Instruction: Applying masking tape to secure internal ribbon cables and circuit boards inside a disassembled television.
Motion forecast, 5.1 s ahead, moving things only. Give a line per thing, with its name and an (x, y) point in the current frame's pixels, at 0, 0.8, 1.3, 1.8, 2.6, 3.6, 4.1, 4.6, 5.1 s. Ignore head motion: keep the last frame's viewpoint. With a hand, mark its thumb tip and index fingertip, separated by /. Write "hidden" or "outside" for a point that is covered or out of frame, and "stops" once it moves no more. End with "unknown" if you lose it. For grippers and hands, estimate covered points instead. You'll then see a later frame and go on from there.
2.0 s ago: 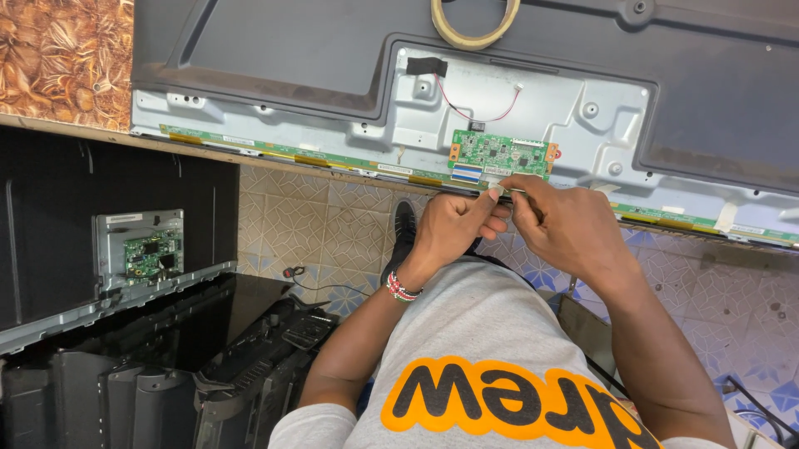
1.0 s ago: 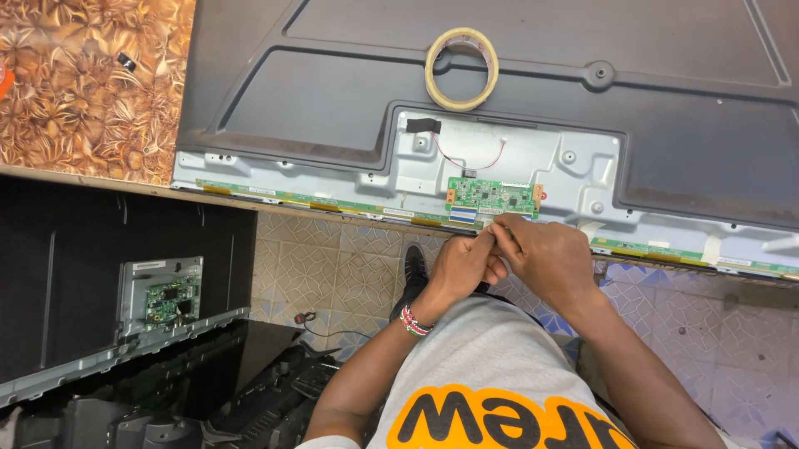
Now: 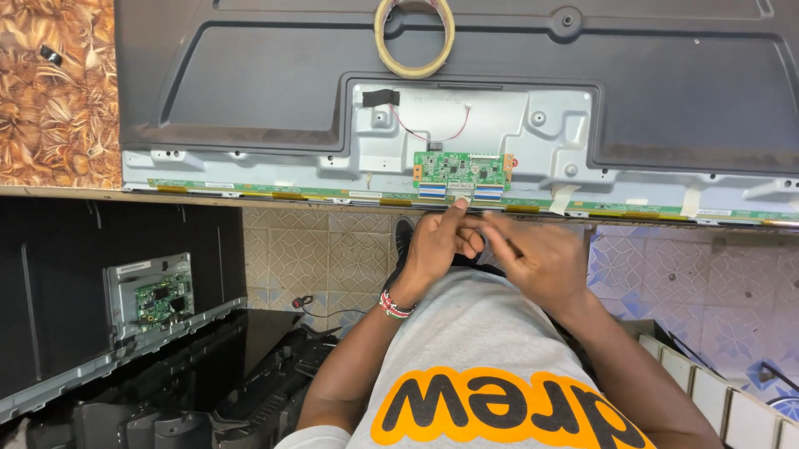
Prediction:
roll of masking tape: (415, 36) (415, 36) (415, 36) (415, 36) (369, 219) (224, 218) (195, 232) (206, 198) (228, 203)
left hand: (463, 203)/(488, 230) (458, 209)/(471, 244) (470, 205)/(482, 248) (420, 256)/(422, 243) (372, 279)/(370, 257) (185, 272)/(168, 253) (145, 287)/(157, 268) (167, 249)/(177, 229) (197, 253)/(203, 228)
right hand: (483, 229)/(485, 218) (460, 234)/(464, 199) (457, 238)/(463, 194) (483, 162)/(487, 154) (412, 240)/(383, 247) (221, 241)/(223, 227) (176, 252)/(208, 249) (227, 261)/(244, 239) (201, 246)/(206, 237)

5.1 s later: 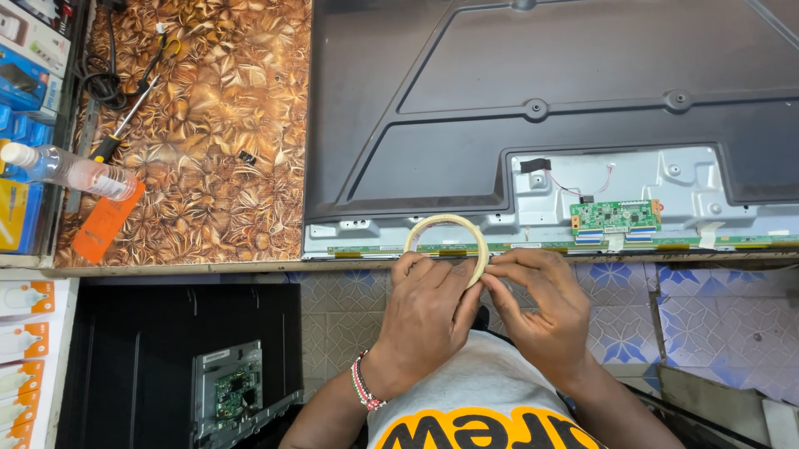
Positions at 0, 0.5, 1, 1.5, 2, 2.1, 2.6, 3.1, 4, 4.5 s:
roll of masking tape: (446, 253) (455, 277) (449, 279) (437, 314) (438, 303) (437, 303) (446, 321) (384, 168) stops
short strip of masking tape: (486, 291) (497, 300) (480, 293) (477, 301) (474, 308) (474, 313) (477, 339) (493, 288) (382, 296) (361, 252)
left hand: (479, 283)/(478, 263) (468, 295)/(465, 313) (459, 291)/(473, 299) (459, 333)/(459, 336) (455, 319)/(458, 325) (456, 318)/(456, 324) (454, 325)/(445, 346) (395, 197)/(401, 189) (374, 302)/(375, 291) (295, 267)/(303, 255)
right hand: (486, 276)/(491, 267) (479, 294)/(487, 285) (482, 297)/(489, 265) (469, 327)/(470, 318) (467, 313)/(473, 297) (468, 313)/(472, 303) (461, 337)/(471, 336) (501, 292)/(505, 285) (400, 295)/(405, 287) (373, 246)/(377, 245)

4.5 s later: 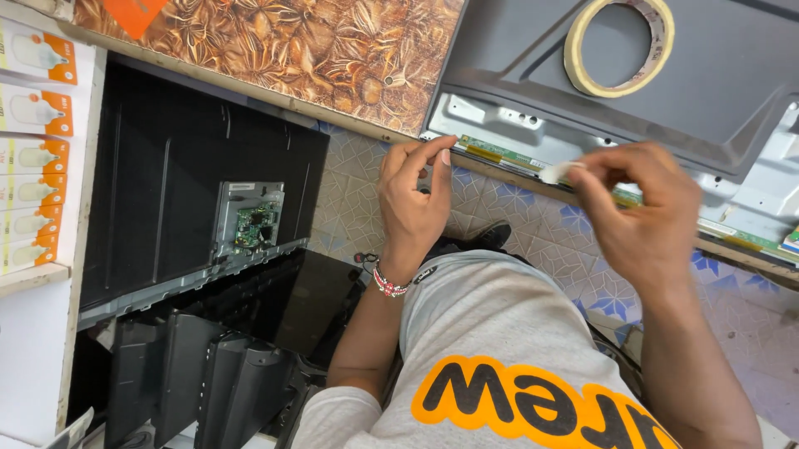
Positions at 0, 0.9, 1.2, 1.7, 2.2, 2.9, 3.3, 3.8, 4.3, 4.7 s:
roll of masking tape: (619, 44) (619, 44) (619, 44) (619, 44) (619, 44) (619, 44) (619, 44) (626, 104) (667, 187) (663, 210)
short strip of masking tape: (558, 172) (463, 137) (465, 136) (467, 136) (471, 132) (465, 137) stops
left hand: (445, 155)/(454, 140) (455, 139)/(444, 148) (459, 139)/(441, 147) (463, 137)/(443, 144) (465, 137)/(444, 143) (466, 139)/(444, 147) (460, 124)/(447, 135) (616, 163)/(615, 116) (682, 252)/(688, 190) (680, 262)/(702, 209)
right hand: (569, 167)/(575, 168) (481, 125)/(475, 150) (476, 123)/(476, 155) (468, 127)/(469, 132) (475, 130)/(494, 110) (466, 126)/(504, 108) (656, 52)/(623, 46) (665, 147)/(661, 132) (698, 222)/(712, 208) (725, 233)/(718, 229)

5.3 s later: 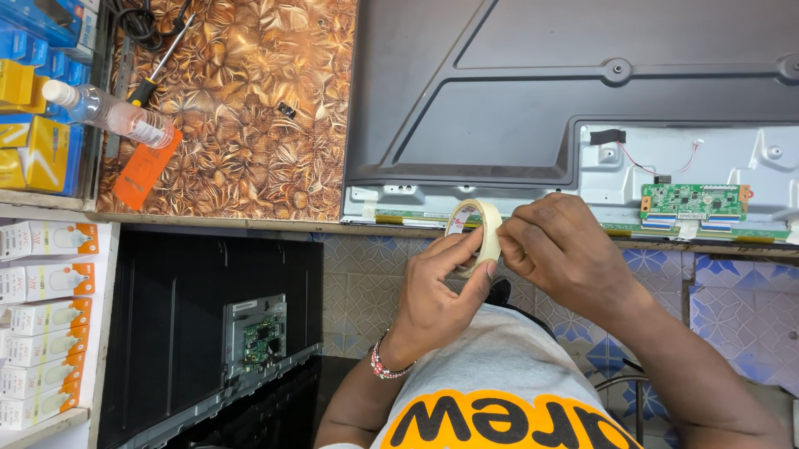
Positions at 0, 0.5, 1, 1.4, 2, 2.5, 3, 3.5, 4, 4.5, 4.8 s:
roll of masking tape: (474, 237) (475, 235) (474, 242) (493, 255) (492, 308) (476, 254) (491, 274) (503, 291) (457, 109) stops
short strip of masking tape: hidden hidden hidden (529, 238) (521, 260) (515, 278) (542, 304) (568, 327) (551, 293) (565, 284) (559, 272)
left hand: (491, 264)/(485, 223) (490, 267)/(484, 225) (496, 276)/(492, 232) (509, 297)/(513, 258) (499, 300)/(511, 311) (492, 280)/(492, 264) (507, 284)/(509, 291) (504, 279)/(510, 297) (480, 146)/(484, 119) (561, 286)/(556, 272) (553, 272)/(549, 262)
right hand: (501, 227)/(500, 226) (514, 235)/(510, 227) (507, 234)/(507, 234) (541, 234)/(538, 232) (528, 304)/(533, 298) (569, 292)/(558, 250) (517, 293)/(522, 289) (556, 324)/(552, 325) (555, 303)/(553, 290) (561, 289)/(563, 274) (564, 277)/(588, 252)

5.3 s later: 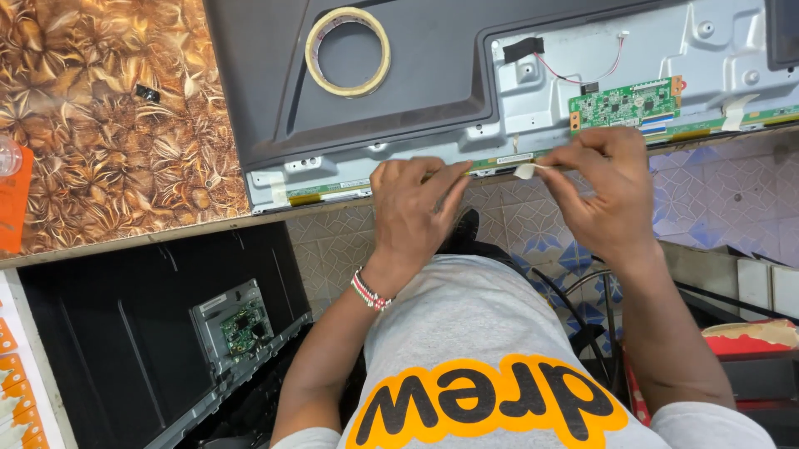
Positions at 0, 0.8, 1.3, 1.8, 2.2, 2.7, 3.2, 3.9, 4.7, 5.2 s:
short strip of masking tape: (527, 171) (492, 167) (490, 165) (490, 165) (489, 164) (489, 160) (489, 161) (488, 165) (496, 126) (493, 131)
left hand: (465, 180)/(465, 164) (477, 170)/(475, 162) (476, 170)/(467, 169) (475, 169)/(467, 169) (474, 168)/(467, 169) (467, 164)/(464, 174) (465, 161)/(466, 173) (473, 168)/(466, 168) (422, 217)/(419, 209) (265, 228)/(261, 208)
right hand: (538, 166)/(545, 158) (497, 161)/(506, 152) (496, 161)/(503, 154) (494, 160)/(504, 151) (491, 159)/(505, 147) (493, 164)/(501, 160) (490, 179)/(493, 158) (494, 154)/(503, 158) (490, 133)/(515, 121) (339, 214)/(330, 203)

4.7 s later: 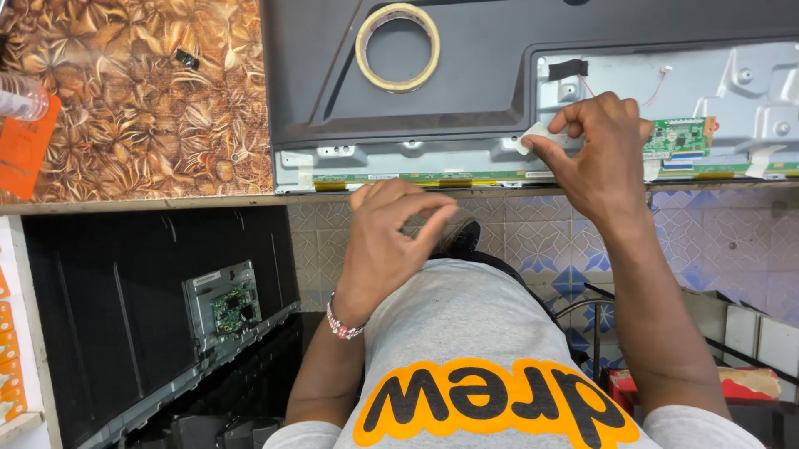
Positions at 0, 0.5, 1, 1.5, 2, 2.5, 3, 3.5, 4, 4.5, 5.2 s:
short strip of masking tape: (305, 176) (305, 176) (305, 176) (303, 179) (346, 169) (395, 158) (537, 159) (707, 161) (726, 159) (708, 146) (613, 131)
left hand: (456, 215)/(454, 206) (293, 207)/(290, 186) (274, 189)/(274, 182) (256, 200)/(266, 187) (248, 200)/(260, 188) (268, 192)/(270, 169) (374, 184)/(378, 172) (452, 184)/(454, 162) (451, 174)/(456, 165) stops
right hand: (528, 142)/(555, 134) (367, 202)/(360, 190) (294, 167)/(294, 162) (295, 157)/(311, 169) (285, 169)/(312, 163) (392, 186)/(400, 164) (516, 177)/(551, 155) (644, 184)/(695, 173) (661, 180)/(713, 168) (642, 175)/(696, 156) (620, 177)/(626, 151)

